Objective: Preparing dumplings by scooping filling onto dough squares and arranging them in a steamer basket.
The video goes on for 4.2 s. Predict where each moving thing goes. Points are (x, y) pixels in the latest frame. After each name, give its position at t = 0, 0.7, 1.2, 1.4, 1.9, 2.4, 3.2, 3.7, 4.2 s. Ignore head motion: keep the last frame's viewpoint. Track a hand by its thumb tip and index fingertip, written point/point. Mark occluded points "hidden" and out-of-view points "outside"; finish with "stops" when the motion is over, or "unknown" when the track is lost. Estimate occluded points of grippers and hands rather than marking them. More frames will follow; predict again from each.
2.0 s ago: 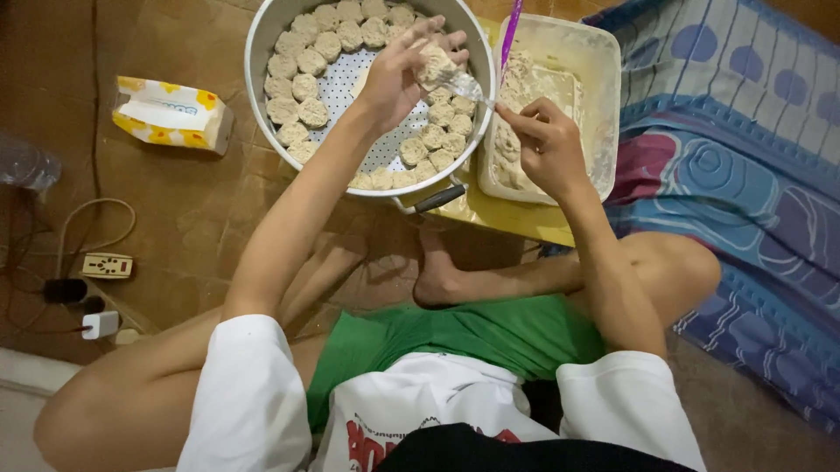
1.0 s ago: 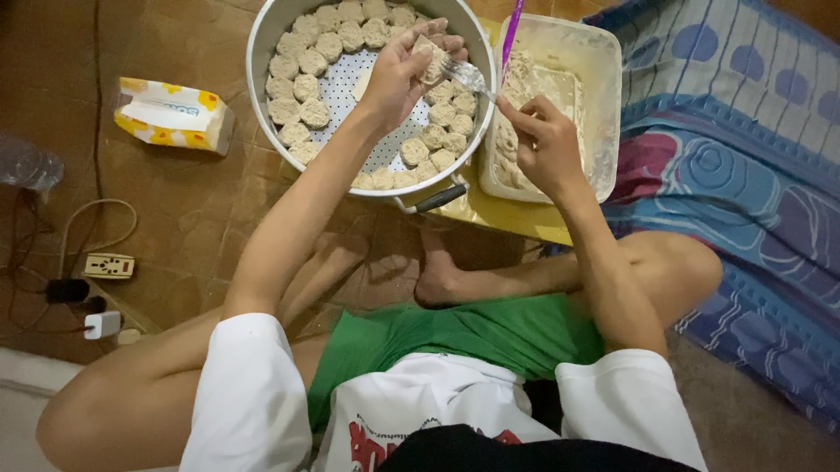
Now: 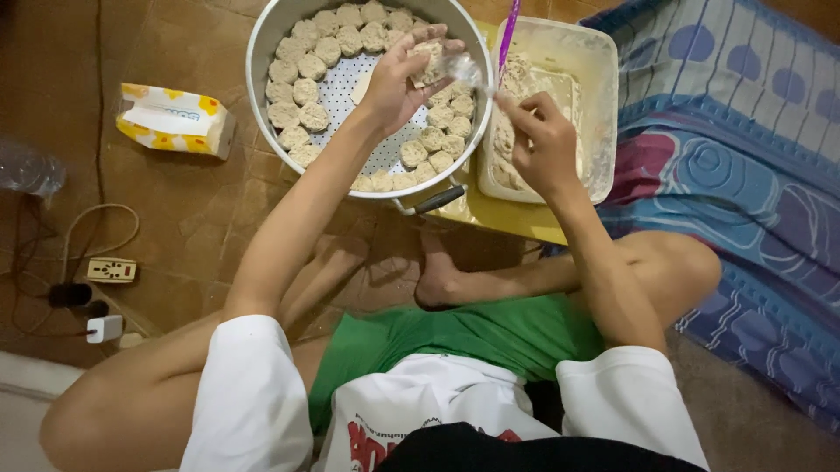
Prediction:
metal fork: (491, 90) (480, 103) (568, 108) (554, 128) (544, 120) (545, 120) (548, 121) (569, 88) (498, 98)
dumpling with pale filling: (428, 62) (425, 60) (417, 64) (418, 65) (419, 68) (441, 57) (422, 94) (458, 45) (458, 62)
left hand: (432, 60)/(444, 33) (428, 51)/(444, 26) (428, 65)/(434, 50) (430, 64)/(435, 51) (424, 67)/(434, 53) (453, 45)/(459, 28) (413, 72)/(428, 59) (463, 15)/(480, 9) (455, 32)/(477, 29)
right hand: (520, 117)/(495, 93) (514, 131)/(483, 108) (591, 124)/(567, 111) (572, 134)/(563, 128) (573, 136)/(570, 145) (562, 124)/(552, 120) (559, 122)/(551, 123) (578, 98)/(574, 87) (526, 124)/(503, 99)

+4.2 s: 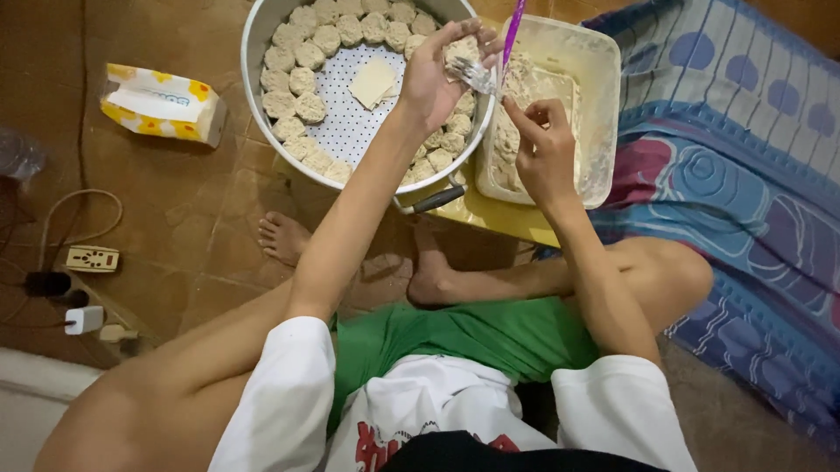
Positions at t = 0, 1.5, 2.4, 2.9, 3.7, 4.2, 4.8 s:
metal fork: (500, 96) (510, 91) (483, 101) (478, 102) (493, 98) (511, 91) (493, 101)
dumpling with pale filling: (461, 56) (460, 43) (447, 44) (448, 42) (442, 48) (451, 47) (442, 51)
left hand: (459, 25)/(481, 24) (463, 42)/(472, 6) (436, 20)/(456, 14) (437, 19)/(458, 10) (435, 21)/(448, 1) (433, 15)/(452, 21) (439, 28)/(453, 14)
right hand: (527, 124)/(505, 97) (544, 116)/(516, 93) (512, 138)/(485, 108) (506, 136)/(482, 108) (524, 129)/(500, 102) (545, 121)/(518, 95) (525, 135)/(497, 105)

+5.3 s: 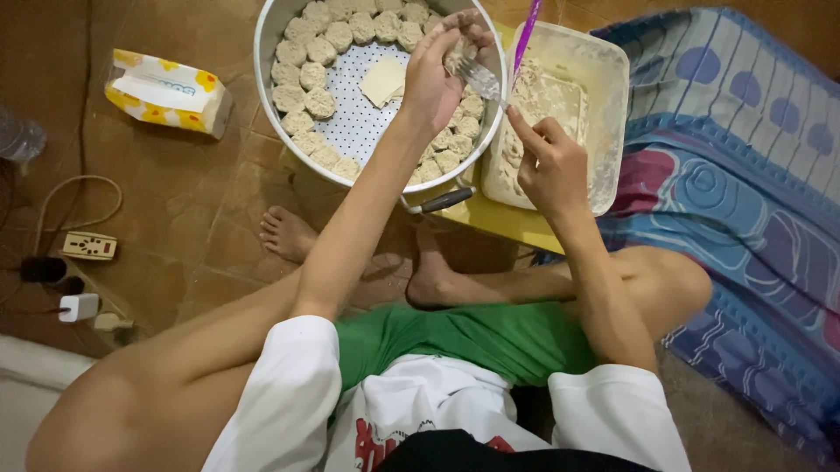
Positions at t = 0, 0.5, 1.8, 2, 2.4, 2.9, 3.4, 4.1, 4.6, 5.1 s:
metal fork: (504, 105) (506, 102) (515, 95) (510, 100) (515, 100) (530, 94) (497, 109) (507, 99) (528, 87) (511, 100)
left hand: (458, 31)/(472, 17) (459, 32)/(476, 19) (463, 34)/(480, 18) (463, 36)/(479, 18) (459, 34)/(472, 14) (461, 19)/(489, 15) (445, 21)/(457, 25) (450, 17)/(471, 17) (456, 30)/(470, 28) (460, 34)/(474, 36)
right hand: (532, 139)/(508, 110) (534, 137)/(511, 108) (539, 134)/(520, 104) (536, 142)/(512, 109) (540, 134)/(517, 107) (560, 126)/(535, 98) (522, 143)/(500, 113) (533, 133)/(510, 103) (552, 121)/(533, 93) (537, 137)/(515, 106)

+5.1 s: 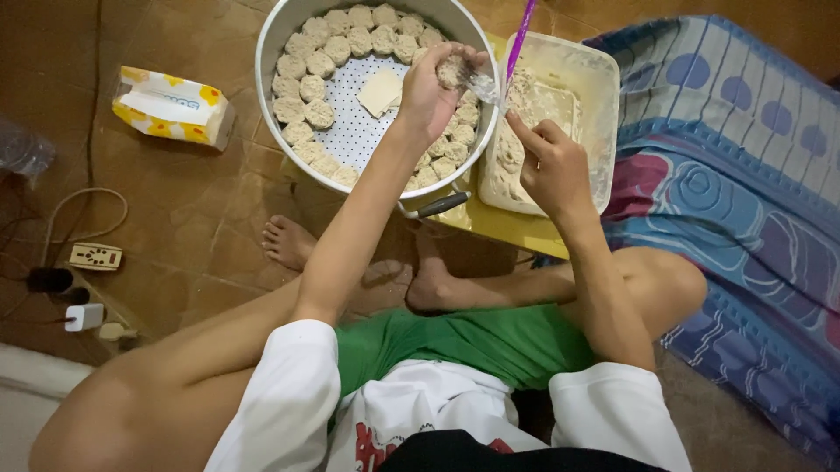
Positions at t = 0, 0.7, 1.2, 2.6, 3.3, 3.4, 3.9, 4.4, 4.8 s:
metal fork: (504, 109) (558, 142) (546, 132) (546, 130) (551, 93) (530, 101) (512, 103) (505, 105) (518, 102)
left hand: (453, 46)/(467, 48) (471, 57)/(471, 43) (473, 61)/(478, 46) (469, 63)/(475, 45) (463, 43)/(480, 46) (469, 43)/(487, 46) (473, 55)/(487, 32) (464, 48)/(487, 35) (465, 51)/(483, 34)
right hand: (531, 144)/(509, 114) (577, 152)/(562, 144) (561, 139)/(553, 132) (557, 132)/(551, 132) (561, 115)/(558, 94) (534, 122)/(528, 100) (539, 137)/(519, 105) (536, 139)/(509, 107) (547, 131)/(525, 104)

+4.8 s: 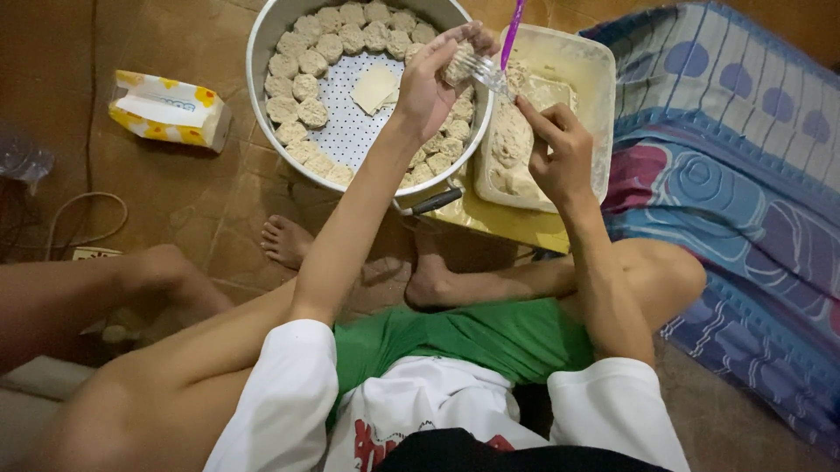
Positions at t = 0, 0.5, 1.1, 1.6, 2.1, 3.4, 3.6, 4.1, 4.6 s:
metal fork: (512, 96) (576, 85) (553, 120) (547, 117) (546, 111) (508, 99) (506, 103) (504, 110) (517, 117)
dumpling with pale filling: (458, 63) (454, 60) (457, 61) (458, 64) (459, 68) (458, 66) (456, 68) (452, 87) (450, 110)
left hand: (457, 45)/(474, 27) (464, 51)/(474, 33) (472, 54)/(478, 35) (470, 57)/(480, 35) (464, 52)/(480, 38) (458, 36)/(485, 28) (450, 35)/(475, 40) (441, 31)/(472, 81) (441, 33)/(469, 59)
right hand: (542, 124)/(518, 97) (592, 111)/(576, 89) (566, 126)/(557, 116) (557, 121)/(548, 117) (555, 115)/(548, 111) (528, 122)/(514, 102) (531, 125)/(510, 104) (535, 126)/(509, 114) (548, 128)/(525, 121)

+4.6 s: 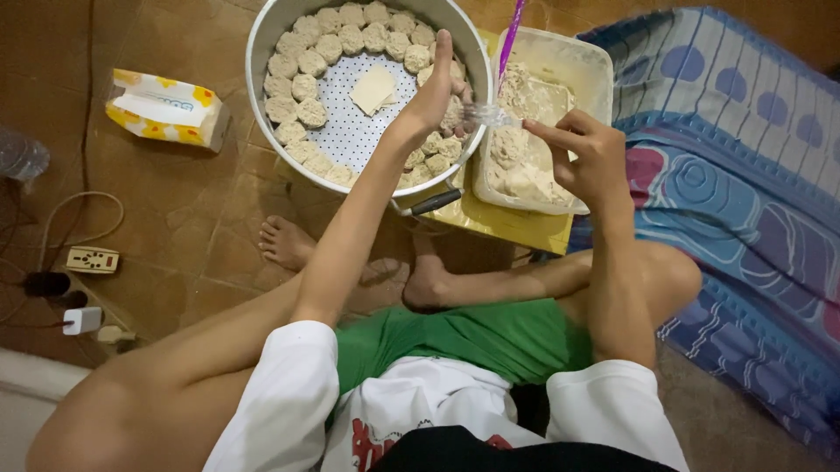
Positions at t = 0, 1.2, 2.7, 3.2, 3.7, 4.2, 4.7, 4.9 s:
metal fork: (517, 121) (517, 119) (517, 101) (489, 110) (501, 102) (501, 100) (508, 97) (504, 106)
dumpling with pale filling: (451, 113) (461, 106) (452, 65) (444, 64) (444, 63) (443, 66) (444, 65) (446, 58)
left hand: (443, 36)/(470, 63) (455, 39)/(458, 45) (447, 42)/(468, 29) (445, 44)/(458, 32) (446, 44)/(461, 30) (448, 46)/(463, 35) (446, 46)/(461, 32) (445, 35)/(458, 17)
right hand: (548, 131)/(525, 125) (558, 132)/(524, 124) (553, 123)/(522, 104) (520, 139)/(494, 114) (529, 128)/(508, 107) (529, 130)/(505, 105) (538, 120)/(512, 102) (532, 125)/(511, 111)

